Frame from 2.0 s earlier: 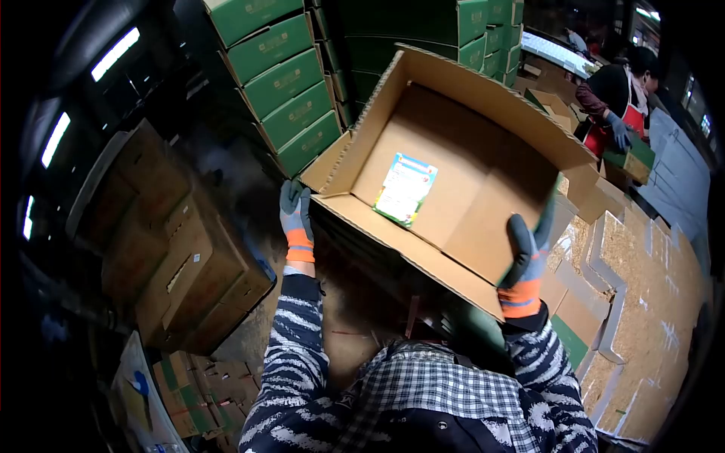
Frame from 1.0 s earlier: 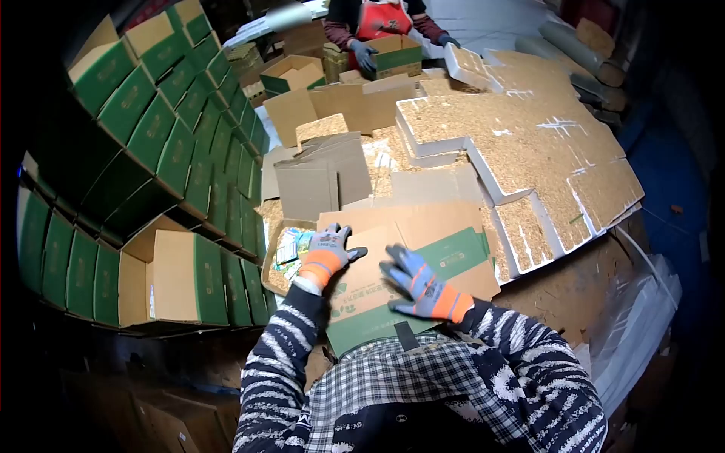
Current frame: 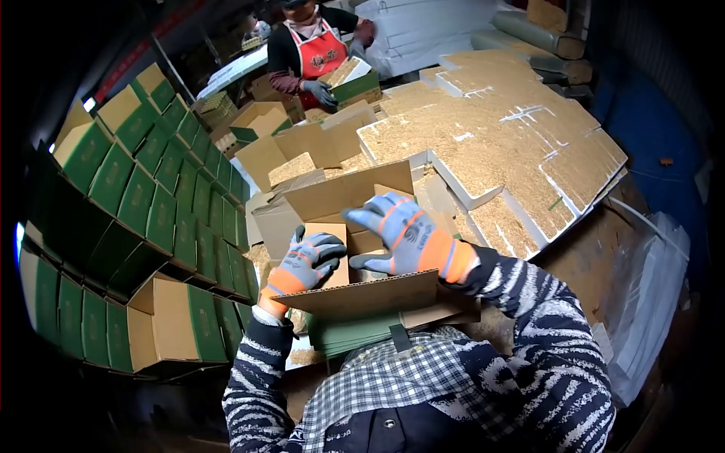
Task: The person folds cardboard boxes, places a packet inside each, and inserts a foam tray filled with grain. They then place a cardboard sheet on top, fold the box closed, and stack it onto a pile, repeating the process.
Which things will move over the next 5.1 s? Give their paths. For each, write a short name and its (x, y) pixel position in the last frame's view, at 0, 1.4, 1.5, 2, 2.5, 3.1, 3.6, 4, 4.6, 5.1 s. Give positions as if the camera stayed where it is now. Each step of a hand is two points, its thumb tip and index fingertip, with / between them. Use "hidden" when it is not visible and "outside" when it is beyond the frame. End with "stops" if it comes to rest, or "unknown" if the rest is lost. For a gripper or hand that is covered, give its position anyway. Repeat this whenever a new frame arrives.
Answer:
green cardboard box: (353, 243) (341, 246) (338, 252) (344, 254) (365, 279) (341, 255) stops
foam tray of grain: (394, 142) (393, 146) (390, 146) (395, 145) (350, 211) (345, 251) (341, 256) (366, 266) hidden hidden
cardboard sheet: hidden hidden hidden hidden hidden hidden (420, 195) (367, 136) (329, 252) (332, 259)
small printed packet: hidden hidden hidden hidden hidden hidden hidden (277, 288) (253, 269) (315, 271)
left hand: (336, 268)/(344, 253) (290, 259)/(278, 238) (290, 263)/(271, 243) (290, 259)/(278, 239) (284, 241)/(283, 229) (278, 275)/(265, 243) (264, 263)/(263, 248) (278, 296)/(270, 294) (252, 267)/(249, 266) (269, 269)/(263, 240)
right hand: (361, 265)/(349, 224) (384, 166)/(398, 167) (385, 177)/(386, 169) (435, 175)/(428, 152) (378, 189)/(368, 171) (350, 188)/(350, 188) (442, 197)/(447, 188) (434, 141)/(433, 135) (376, 225)/(382, 223) (408, 176)/(374, 142)

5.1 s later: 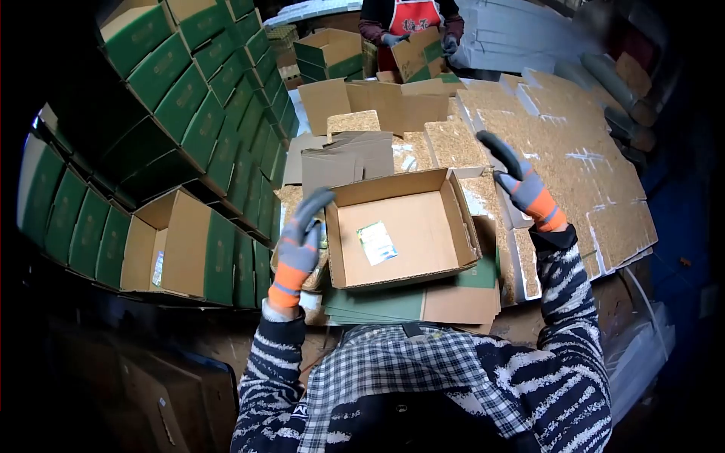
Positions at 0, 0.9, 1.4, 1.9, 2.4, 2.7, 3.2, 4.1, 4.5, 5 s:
green cardboard box: (399, 229) (299, 188) (147, 252) (154, 235) stops
green cardboard box: (413, 300) (413, 300) (413, 300) (403, 270) (429, 226) (414, 223) (410, 259) (387, 222) (396, 220) (385, 232)
foam tray of grain: (455, 145) (455, 145) (455, 145) (455, 145) (455, 145) (455, 145) (455, 145) (455, 145) (457, 146) (440, 144)
cardboard sheet: (399, 236) (297, 198) hidden hidden hidden hidden hidden hidden hidden hidden
small printed packet: (376, 242) (278, 194) hidden hidden hidden hidden hidden hidden hidden hidden
left hand: (323, 224)/(330, 190) (166, 311)/(134, 292) (147, 295)/(138, 289) (349, 273)/(342, 244) (400, 232)/(382, 210) (357, 198)/(356, 179) (381, 255)/(396, 237) (381, 289)/(385, 273) (337, 228)/(331, 197) (336, 229)/(318, 205)
right hand: (500, 181)/(483, 135) (388, 208)/(387, 159) (166, 248)/(196, 206) (365, 331)/(352, 301) (456, 226)/(471, 188) (467, 268)/(471, 251) (427, 324)/(410, 264) (462, 234)/(461, 240) (449, 162)/(476, 178) (460, 151)/(475, 153)

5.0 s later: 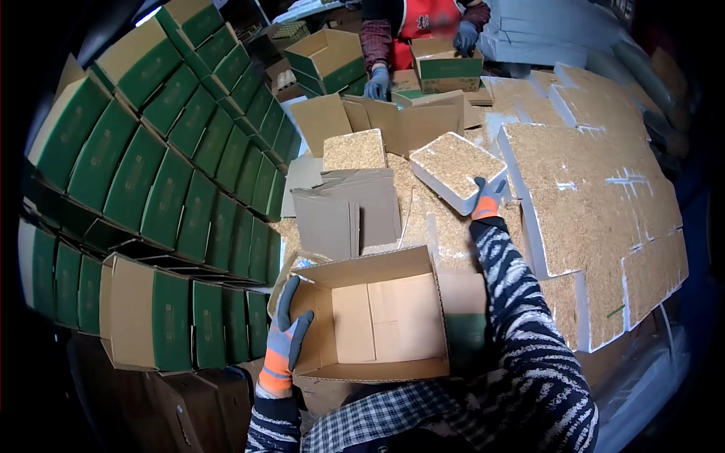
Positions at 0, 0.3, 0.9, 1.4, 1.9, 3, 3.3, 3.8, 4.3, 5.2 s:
green cardboard box: (368, 317) (366, 308) (376, 331) (365, 304) (362, 297) (373, 298) (373, 298) (361, 315) (379, 290) (71, 313)
foam tray of grain: (457, 170) (479, 169) (355, 292) (366, 301) (371, 304) (347, 309) hidden hidden hidden hidden
cardboard sheet: hidden hidden hidden hidden (430, 235) (352, 301) (356, 312) (343, 335) (375, 281) (65, 341)
small printed packet: hidden hidden hidden hidden hidden hidden (302, 282) (292, 305) (375, 307) (81, 332)
left hand: (311, 316)/(293, 282) (309, 297)/(301, 265) (298, 298)/(288, 265) (284, 311)/(279, 268) (287, 315)/(279, 270) (267, 289)/(268, 278) (302, 289)/(296, 284) (291, 318)/(287, 308) (342, 316)/(333, 294) (120, 344)/(113, 334)
right hand: (481, 178)/(499, 179) (536, 197)/(535, 178) (384, 285)/(391, 228) (399, 216)/(396, 205) (424, 235)/(433, 240) (416, 299)/(418, 299) (428, 297)/(424, 291) (412, 297)/(393, 282) (416, 301)/(430, 259) (82, 327)/(92, 253)

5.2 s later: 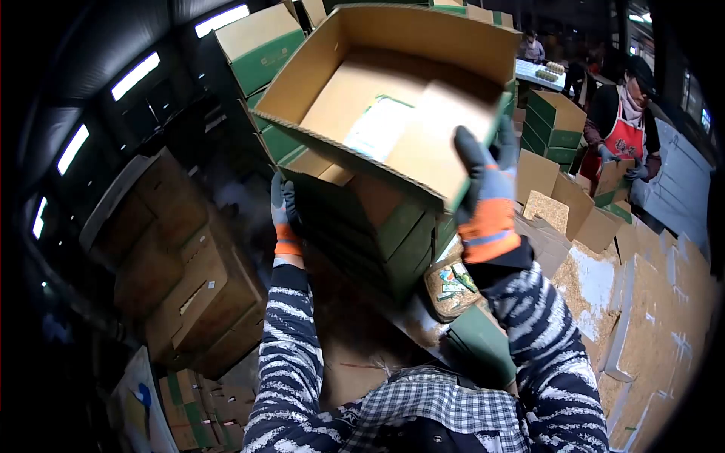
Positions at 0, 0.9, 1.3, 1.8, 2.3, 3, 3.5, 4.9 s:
green cardboard box: (385, 108) (384, 148) stops
green cardboard box: (481, 345) (524, 352) (587, 325) (600, 349) (601, 354) (596, 336) (597, 327) (573, 327)
foam tray of grain: hidden (645, 351) (645, 351) (645, 351) (645, 351) (645, 351) (641, 344) (575, 320)
left hand: (295, 185)/(289, 173) (511, 320)/(516, 295) (572, 311)/(573, 291) (585, 274)/(588, 268) (566, 309)/(575, 303) (543, 354)/(552, 352) (557, 288)/(562, 268) (540, 299)/(551, 274)
right hand: (462, 130)/(501, 116) (495, 374)/(506, 344) (596, 336)/(620, 312) (571, 362)/(574, 355) (573, 377)/(579, 344) (613, 376)/(614, 378) (629, 353)/(636, 372) (588, 353)/(603, 335)

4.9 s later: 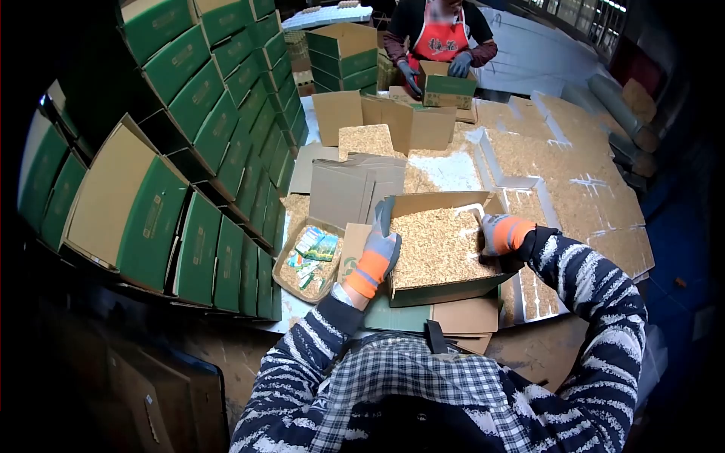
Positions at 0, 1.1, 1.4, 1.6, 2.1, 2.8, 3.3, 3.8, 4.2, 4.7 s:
green cardboard box: (444, 249) (446, 253) (443, 260) (444, 265) (442, 258) (452, 255) (451, 260) (449, 260) (452, 252) (449, 247)
foam tray of grain: (439, 246) (436, 250) (437, 246) (438, 246) (441, 247) (441, 248) (442, 261) (437, 265) (440, 259) (430, 257)
bunch of cardboard sheets: (353, 187) (353, 187) (353, 187) (364, 190) (367, 195) (376, 144) (348, 170) (373, 148) (448, 183) (425, 154)
left hand: (391, 238)/(390, 207) (324, 177)/(317, 171) (315, 148)/(313, 145) (333, 163)/(343, 155) (344, 167)/(349, 165) (402, 135)/(403, 131) (330, 193)/(315, 181) (391, 143)/(387, 141) (483, 167)/(480, 164) (397, 150)/(401, 152)
right hand: (484, 258)/(490, 231) (469, 258)/(471, 233) (468, 264)/(470, 247) (467, 266)/(468, 247) (472, 266)/(471, 245) (471, 260)/(466, 241) (469, 260)/(465, 238) (470, 260)/(469, 238) (477, 261)/(475, 241) (490, 169)/(493, 139)

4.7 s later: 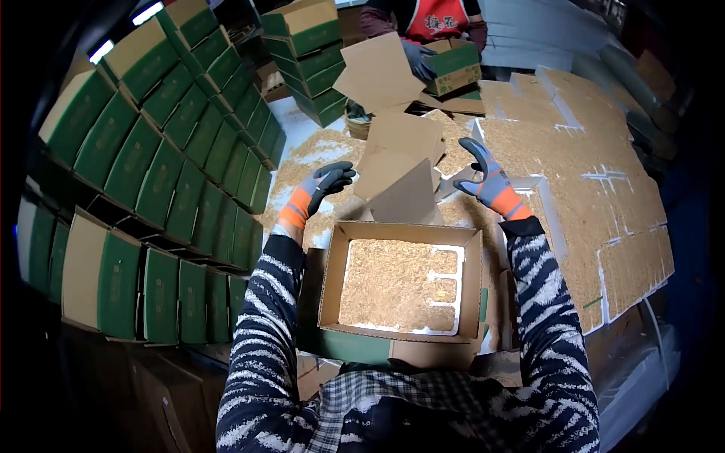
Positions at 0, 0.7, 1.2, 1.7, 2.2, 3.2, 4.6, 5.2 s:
green cardboard box: (401, 285) (401, 285) (401, 285) (401, 285) (393, 283) (48, 259) hidden hidden
green cardboard box: (379, 349) (379, 349) (379, 349) (379, 349) (379, 349) (379, 349) (379, 349) (358, 336)
cardboard sheet: (406, 195) (465, 187) (394, 270) (381, 309) (398, 266) hidden hidden hidden
small printed packet: hidden (287, 263) (262, 249) (360, 312) (393, 287) hidden hidden hidden
left hand: (341, 171)/(353, 169) (284, 264)/(279, 259) (268, 254)/(265, 249) (312, 285)/(330, 267) (352, 298)/(336, 270) (87, 312)/(87, 297) (183, 382)/(154, 377) (335, 310)/(327, 281)
right hand: (459, 185)/(463, 144) (498, 179)/(502, 163) (361, 307)/(359, 292) (431, 302)/(411, 282) (438, 294)/(452, 259) (63, 259)/(83, 202) (173, 270)/(146, 255) (398, 312)/(408, 273)

